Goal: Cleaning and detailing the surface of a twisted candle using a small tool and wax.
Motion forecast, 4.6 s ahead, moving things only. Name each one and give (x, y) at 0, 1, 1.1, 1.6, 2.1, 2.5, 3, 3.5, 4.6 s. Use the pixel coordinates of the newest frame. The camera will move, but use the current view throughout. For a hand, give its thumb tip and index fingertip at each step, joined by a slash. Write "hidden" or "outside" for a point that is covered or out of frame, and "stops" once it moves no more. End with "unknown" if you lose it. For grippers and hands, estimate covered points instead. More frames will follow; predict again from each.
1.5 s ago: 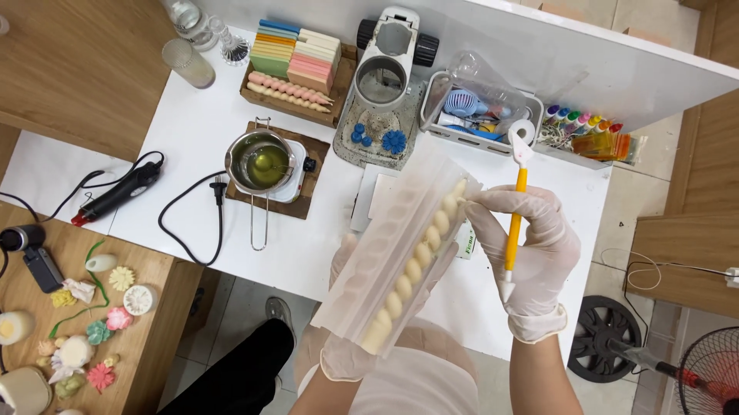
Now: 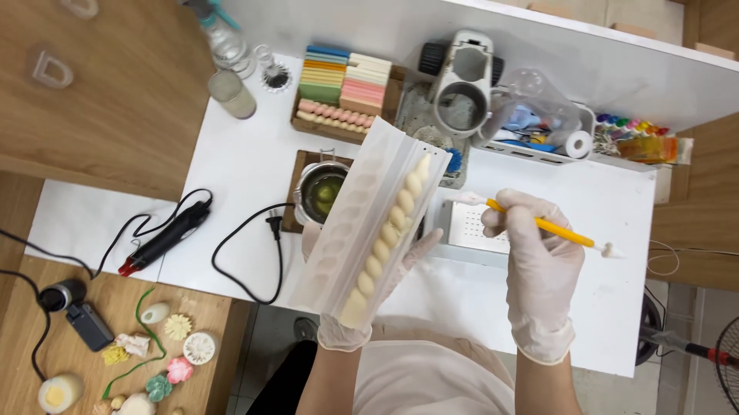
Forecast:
translucent mold with cream twisted candle: (372, 225) (461, 197) (475, 189) (506, 182) (505, 197) (497, 201) (374, 241) (225, 274) (227, 241)
yellow sculpting tool with white tips: (540, 224) (573, 239) (593, 238) (602, 255) (603, 275) (602, 282) (519, 242) (386, 210) (359, 192)
left hand: (308, 219)/(385, 187) (470, 215)/(459, 156) (454, 184)/(466, 128) (442, 160)/(485, 98) (447, 173)/(491, 112) (443, 184)/(483, 121) (313, 226)/(373, 177) (162, 277)/(215, 226) (168, 237)/(227, 201)
right hand: (517, 210)/(508, 199) (541, 220)/(540, 218) (560, 213)/(560, 213) (574, 221)/(576, 224) (565, 236)/(575, 233) (556, 247)/(570, 242) (508, 228)/(495, 219) (389, 205)/(385, 206) (346, 192)/(358, 188)

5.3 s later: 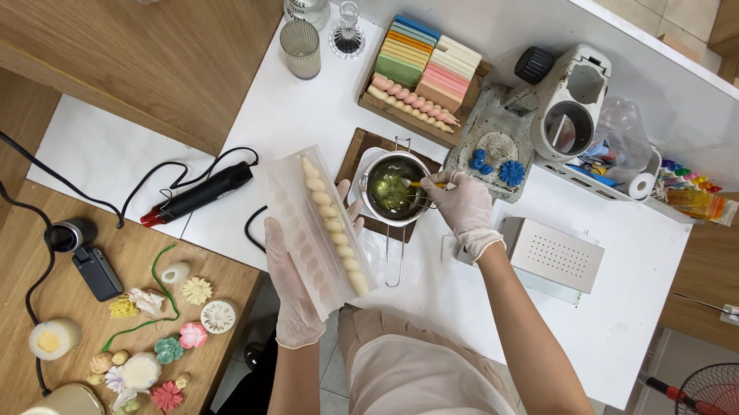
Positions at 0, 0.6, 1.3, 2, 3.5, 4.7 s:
translucent mold with cream twisted candle: (318, 231) (313, 231) (320, 226) (324, 220) (545, 253) (575, 268)
yellow sculpting tool with white tips: (433, 186) (432, 191) (446, 189) (452, 187) (620, 316) (621, 320)
left hand: (263, 218)/(314, 181) (262, 219)/(311, 182) (271, 212)/(319, 178) (277, 203)/(321, 172) (530, 234)/(539, 187) (562, 244)/(576, 212)
right hand: (420, 186)/(431, 187) (428, 187)/(439, 192) (452, 180)/(454, 191) (452, 176)/(456, 191) (595, 293)/(601, 285) (592, 292)/(609, 289)

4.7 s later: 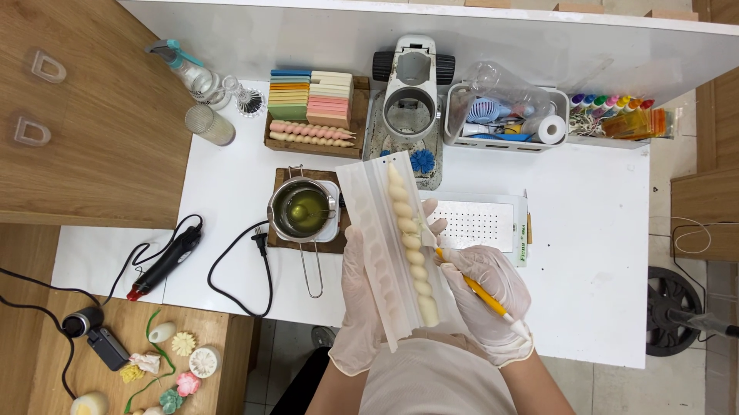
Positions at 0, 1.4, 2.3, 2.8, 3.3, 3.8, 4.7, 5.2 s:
translucent mold with cream twisted candle: (395, 246) (389, 246) (350, 265) (304, 286) (278, 266) (290, 255) (331, 257) (311, 257)
yellow sculpting tool with white tips: (473, 285) (460, 268) (402, 226) (341, 207) (345, 223) (388, 252) (425, 263) (387, 263)
left hand: (346, 228)/(401, 192) (350, 236)/(396, 197) (312, 250)/(351, 235) (264, 269)/(303, 244) (234, 254)/(277, 227) (244, 240)/(294, 207) (284, 233)/(341, 205) (260, 245)/(307, 208)
right hand: (444, 264)/(451, 256) (433, 243)/(430, 241) (379, 213)/(380, 216) (320, 201)/(324, 207) (328, 216)/(330, 220) (361, 247)/(364, 242) (396, 256)/(399, 248) (357, 257)/(356, 246)

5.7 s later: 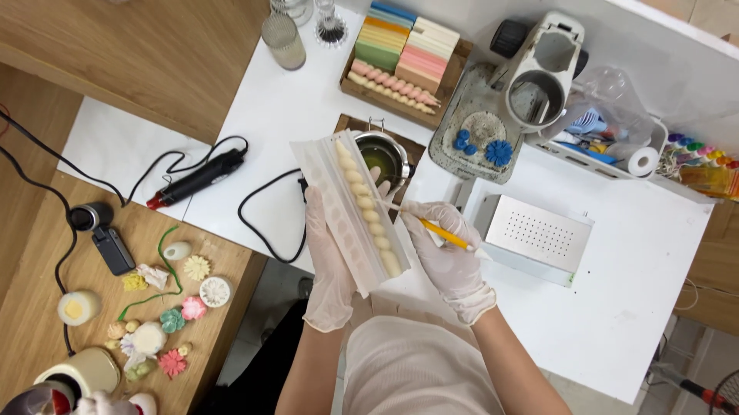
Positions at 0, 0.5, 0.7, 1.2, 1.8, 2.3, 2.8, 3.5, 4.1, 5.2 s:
translucent mold with cream twisted candle: (351, 212) (341, 188) (343, 189) (344, 190) (435, 192) (493, 218) (503, 228) (499, 233) (484, 235) (471, 228)
yellow sculpting tool with white tips: (440, 232) (422, 205) (415, 197) (448, 200) (537, 280) (581, 301) (587, 303) (582, 283) (582, 259) (545, 276)
left hand: (307, 188)/(346, 159) (297, 165)/(339, 142) (303, 164)/(344, 145) (299, 163)/(344, 143) (392, 170)/(445, 134) (457, 192)/(498, 156) (472, 197)/(508, 160) (467, 197)/(508, 166) (449, 193)/(502, 168) (425, 190)/(479, 165)
right hand: (409, 223)/(410, 213) (397, 194)/(399, 184) (390, 189)/(392, 179) (419, 192)/(418, 188) (491, 243)/(502, 243) (532, 257)/(551, 251) (537, 258)/(556, 261) (536, 250)/(543, 247) (543, 238)/(539, 234) (510, 248)/(522, 244)

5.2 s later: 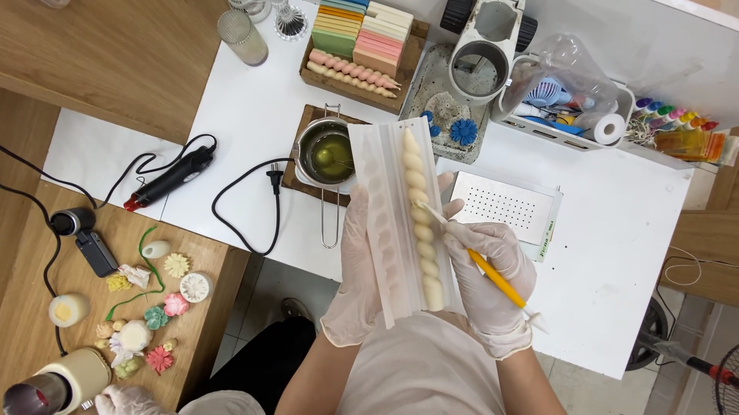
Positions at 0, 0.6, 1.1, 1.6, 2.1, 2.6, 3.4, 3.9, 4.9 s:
translucent mold with cream twisted candle: (408, 219) (402, 222) (419, 222) (432, 220) (431, 220) (429, 219) (431, 222) (434, 222) (444, 226)
yellow sculpting tool with white tips: (483, 263) (497, 265) (505, 279) (499, 284) (487, 277) (490, 277) (489, 277) (486, 274) (549, 243)
left hand: (355, 184)/(416, 157) (365, 186)/(425, 167) (419, 211)/(434, 194) (441, 209)/(451, 185) (438, 211)/(443, 190) (430, 212)/(440, 198) (430, 212)/(440, 198) (434, 214)/(437, 194) (436, 215)/(452, 199)
right hand: (451, 237)/(460, 233) (460, 245)/(467, 240) (480, 256)/(474, 248) (467, 261)/(474, 252) (456, 258)/(463, 246) (458, 255)/(465, 242) (456, 255)/(460, 244) (454, 255)/(456, 241) (505, 234)/(496, 234)

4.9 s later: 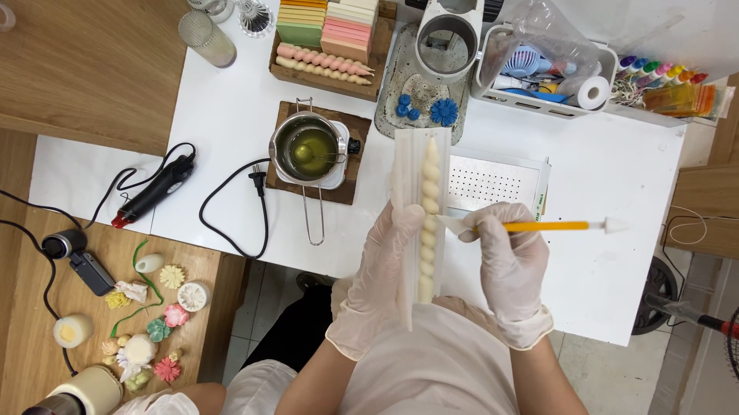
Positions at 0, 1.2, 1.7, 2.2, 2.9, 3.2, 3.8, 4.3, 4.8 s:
translucent mold with cream twisted candle: (421, 219) (420, 224) (419, 226) (421, 224) (416, 221) (413, 220) (405, 218) stops
yellow sculpting tool with white tips: (531, 226) (521, 220) (523, 219) (515, 236) (538, 220) (541, 228) (479, 293) stops
left hand: (411, 210)/(429, 190) (406, 208)/(430, 204) (401, 208)/(426, 208) (413, 211)/(427, 187) (406, 206)/(421, 185) (411, 209)/(420, 201) (412, 207)/(409, 176) (418, 213)/(419, 197) (423, 214)/(420, 189)
right hand: (485, 222)/(478, 221) (481, 221)/(475, 222) (483, 219)/(477, 223) (461, 230)/(460, 231) (486, 215)/(481, 214) (492, 220)/(488, 219) (448, 248)/(455, 240) (448, 249)/(455, 242) (449, 254)/(454, 246)

